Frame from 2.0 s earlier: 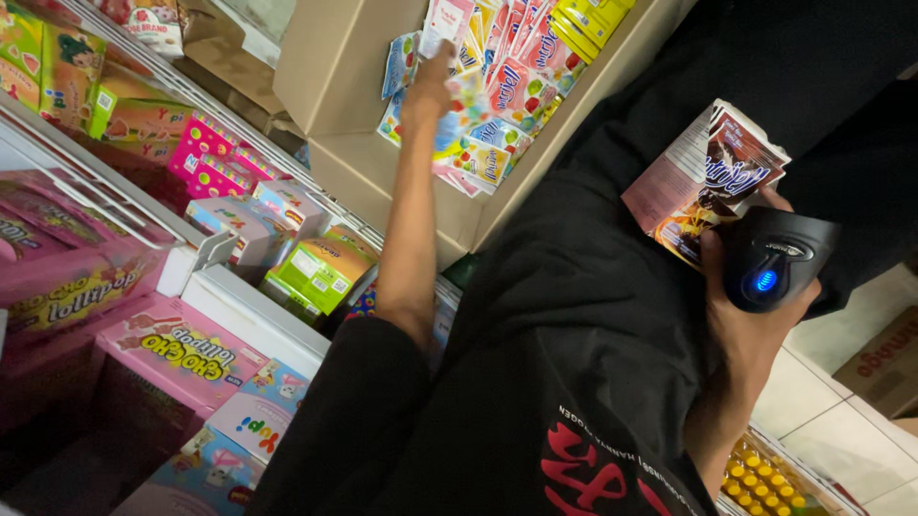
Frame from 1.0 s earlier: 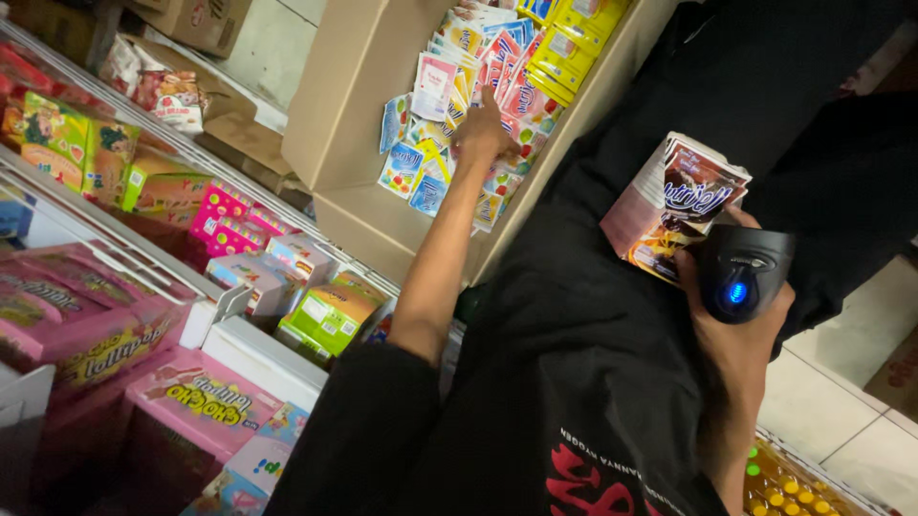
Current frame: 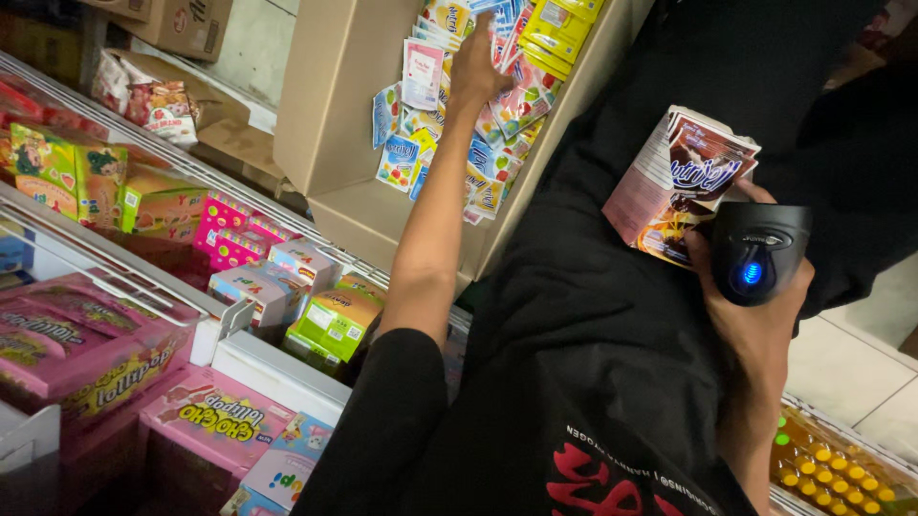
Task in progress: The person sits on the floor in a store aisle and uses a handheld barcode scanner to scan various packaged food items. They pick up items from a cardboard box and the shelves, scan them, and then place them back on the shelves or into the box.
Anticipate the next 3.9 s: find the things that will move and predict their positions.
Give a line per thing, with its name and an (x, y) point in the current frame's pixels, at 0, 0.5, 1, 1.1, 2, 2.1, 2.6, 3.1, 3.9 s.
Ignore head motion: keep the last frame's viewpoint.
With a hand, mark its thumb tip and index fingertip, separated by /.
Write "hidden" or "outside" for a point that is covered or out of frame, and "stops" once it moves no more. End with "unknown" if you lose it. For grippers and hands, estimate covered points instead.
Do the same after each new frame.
black handheld barcode scanner: (757, 252) (759, 245) (787, 264) (838, 268) outside outside hidden hidden hidden
carton of brown Nutrijell sachets: (681, 183) (684, 179) (697, 184) (743, 168) outside outside hidden hidden hidden
left hand: (515, 84)/(492, 16) (509, 83)/(487, 24) (554, 50)/(541, 0) (550, 74)/(525, 33) (754, 57)/outside outside unknown
right hand: (688, 236)/(740, 192) (690, 233)/(741, 186) (713, 238)/(774, 181) (747, 227)/(831, 161) (909, 53)/outside (834, 42)/outside unknown

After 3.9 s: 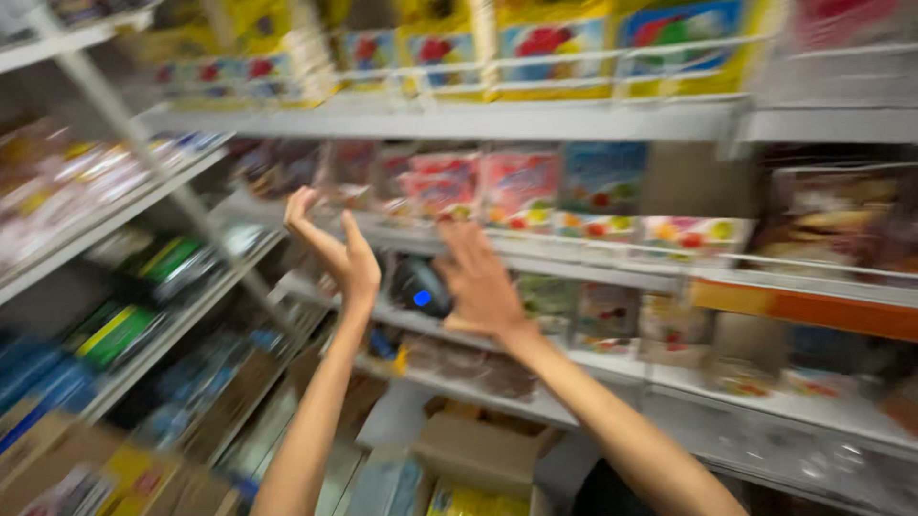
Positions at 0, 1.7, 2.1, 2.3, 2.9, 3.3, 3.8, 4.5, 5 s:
black handheld barcode scanner: (420, 287) outside outside outside outside outside outside outside outside
yellow Agaria display carton: (680, 40) hidden hidden (720, 297) outside outside outside outside outside
right hand: (448, 316)/(438, 262) outside outside outside outside outside outside outside outside

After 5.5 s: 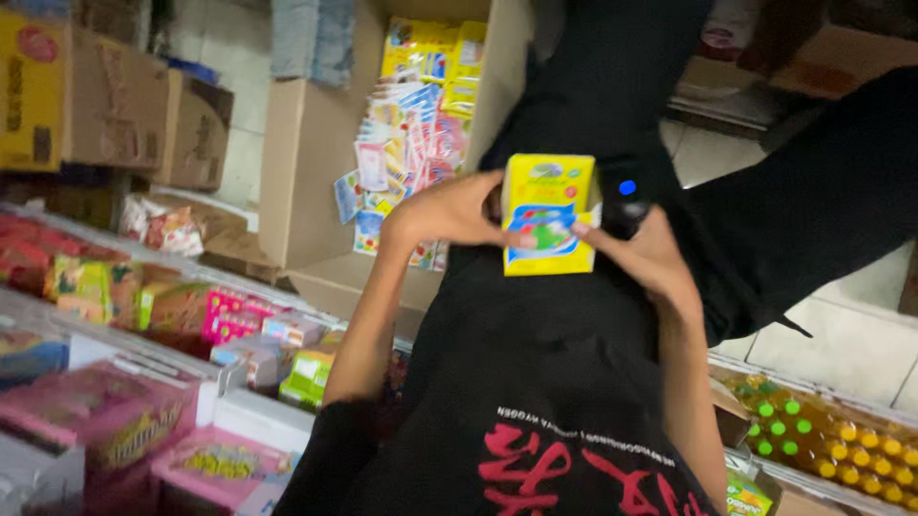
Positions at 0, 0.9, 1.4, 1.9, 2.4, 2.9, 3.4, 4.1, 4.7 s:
black handheld barcode scanner: (621, 198) (495, 293) (533, 272) (542, 268) (524, 257) (560, 248) (549, 237) (545, 225) (603, 194)
yellow Agaria display carton: (549, 215) (542, 255) (552, 237) (549, 206) (540, 212) (529, 249) (513, 257) (525, 228) (542, 191)
yellow Agaria sachet: hidden hidden hidden (465, 75) (465, 75) (432, 86) (437, 77) (424, 138) (457, 84)
left hand: (519, 246)/(515, 199) (492, 147)/(495, 116) (462, 109)/(479, 80) (456, 167)/(470, 135) (490, 86)/(468, 62) (438, 95)/(430, 88) (447, 94)/(439, 79) (427, 144)/(407, 128) (431, 84)/(434, 73)
right hand: (582, 229)/(608, 201) (438, 274)/(439, 253) (478, 245)/(485, 235) (489, 301)/(489, 288) (484, 291)/(487, 277) (518, 266)/(526, 259) (510, 259)/(512, 265) (507, 256)/(513, 246) (562, 196)/(561, 189)

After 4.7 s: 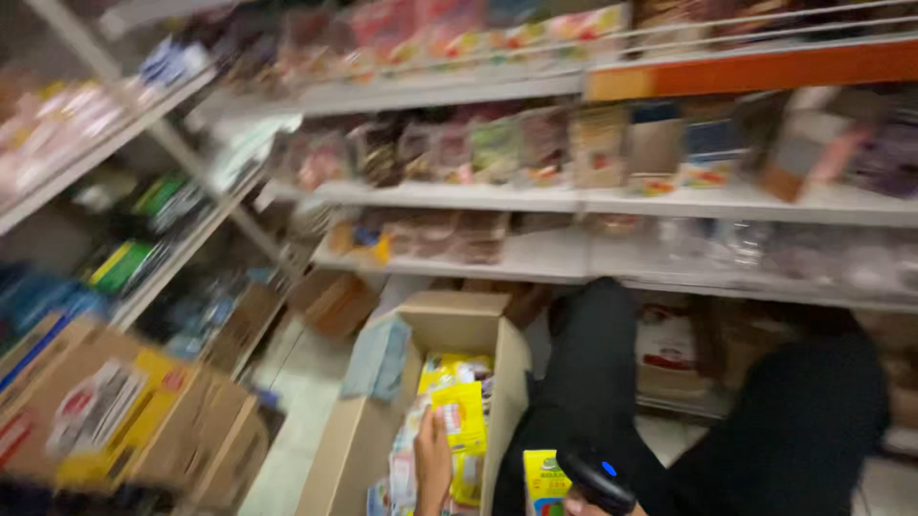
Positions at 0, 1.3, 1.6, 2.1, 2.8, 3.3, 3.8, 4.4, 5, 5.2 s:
black handheld barcode scanner: (597, 477) (539, 426) (567, 417) (552, 484) (535, 489) (575, 461) (594, 396) (578, 405) (556, 426) (561, 421)
yellow Agaria display carton: (546, 483) outside outside outside outside outside outside (556, 500) (523, 483) outside
yellow Agaria sachet: (459, 417) (447, 456) (446, 461) (422, 466) (431, 486) (484, 500) (515, 432) (549, 431) (529, 471) hidden
left hand: (439, 410)/(440, 400) (431, 456)/(444, 437) (444, 463)/(458, 444) (418, 456)/(435, 456) (418, 459)/(443, 460) (462, 472)/(452, 456) (495, 486)/(509, 452) outside/(541, 503) outside/(499, 462) (447, 483)/(446, 464)
right hand: (563, 487)/(561, 479) (513, 458)/(531, 438) (533, 457)/(542, 431) outside/(566, 488) outside/(529, 486) (560, 512)/(526, 452) (567, 424)/(570, 399) (589, 434)/(579, 396) (584, 470)/(579, 453) (577, 466)/(565, 441)

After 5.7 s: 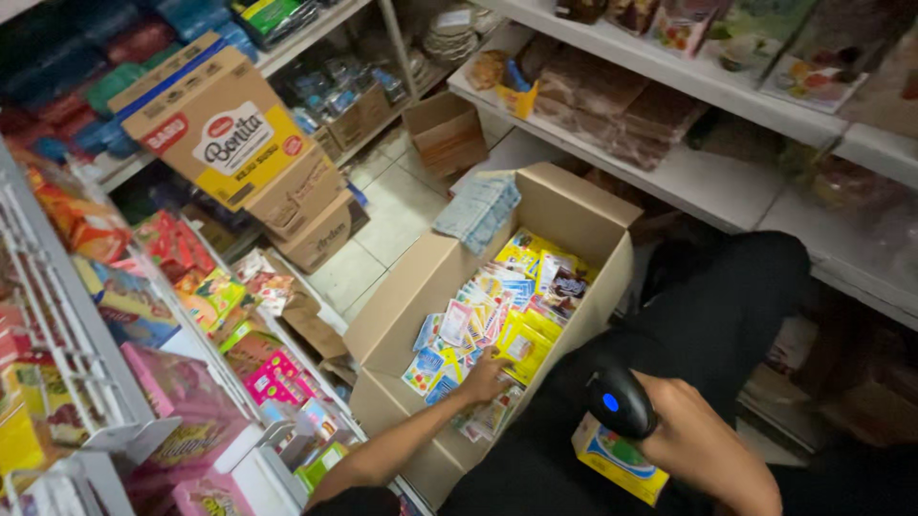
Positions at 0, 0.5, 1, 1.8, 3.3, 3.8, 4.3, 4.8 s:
black handheld barcode scanner: (620, 400) (676, 388) (737, 394) (733, 347) (663, 392) (645, 389) (641, 374) (616, 354)
yellow Agaria sachet: (525, 348) (524, 337) (573, 300) (595, 321) (586, 325) (584, 329) (594, 325) (557, 284)
left hand: (514, 386)/(516, 361) (513, 371)/(513, 354) (540, 300)/(541, 280) (554, 321)/(573, 333) (544, 314)/(533, 317) (558, 318)/(559, 308) (562, 313)/(587, 296) (560, 303)/(566, 251)
right hand: (616, 432)/(611, 397) (655, 430)/(670, 400) (725, 426)/(733, 402) (675, 363)/(691, 341) (672, 432)/(677, 415) (663, 428)/(664, 412) (658, 413)/(661, 403) (635, 401)/(633, 380)

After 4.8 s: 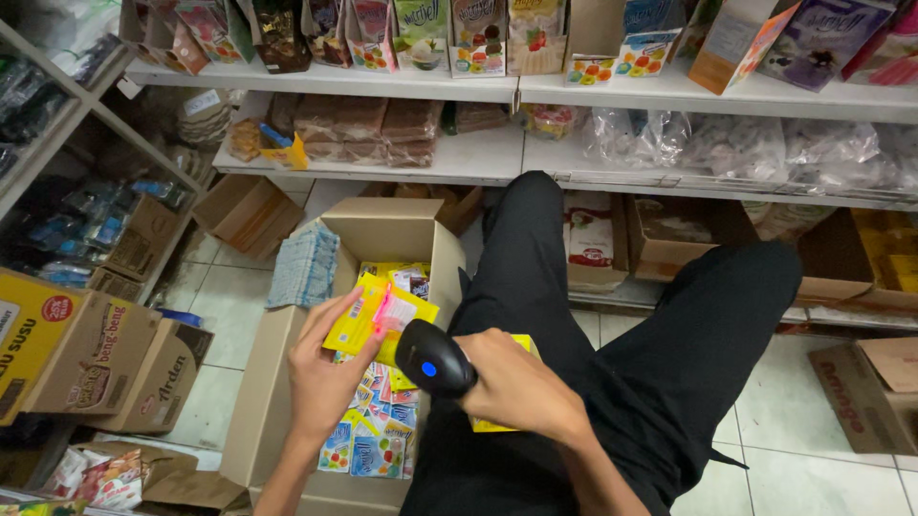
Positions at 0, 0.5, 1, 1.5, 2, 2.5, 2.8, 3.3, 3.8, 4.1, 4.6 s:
black handheld barcode scanner: (435, 358) (436, 342) (495, 292) (515, 290) (502, 329) (504, 335) (509, 332) (521, 305) (526, 295) (554, 284) (576, 282)
yellow Agaria sachet: (380, 318) (372, 317) (455, 318) (503, 339) hidden hidden hidden hidden hidden hidden hidden
yellow Agaria sachet: hidden hidden hidden (395, 366) (403, 363) (408, 361) (405, 367) (414, 307) (471, 340) (452, 347) (434, 327)
left hand: (380, 337)/(361, 289) (375, 332)/(351, 287) (435, 368)/(454, 341) (492, 439)/(477, 385) (437, 381)/(429, 354) (426, 365)/(412, 346) (421, 377)/(403, 360) (387, 302)/(378, 293) (413, 309)/(438, 321) (414, 312)/(417, 329) (395, 305)/(408, 312)
right hand: (467, 389)/(458, 372) (443, 377)/(444, 359) (486, 326)/(484, 296) (516, 330)/(507, 311) (509, 359)/(509, 345) (512, 361)/(505, 346) (515, 356)/(511, 340) (506, 331)/(512, 301) (502, 331)/(517, 316) (527, 317)/(554, 310) (543, 315)/(570, 302)

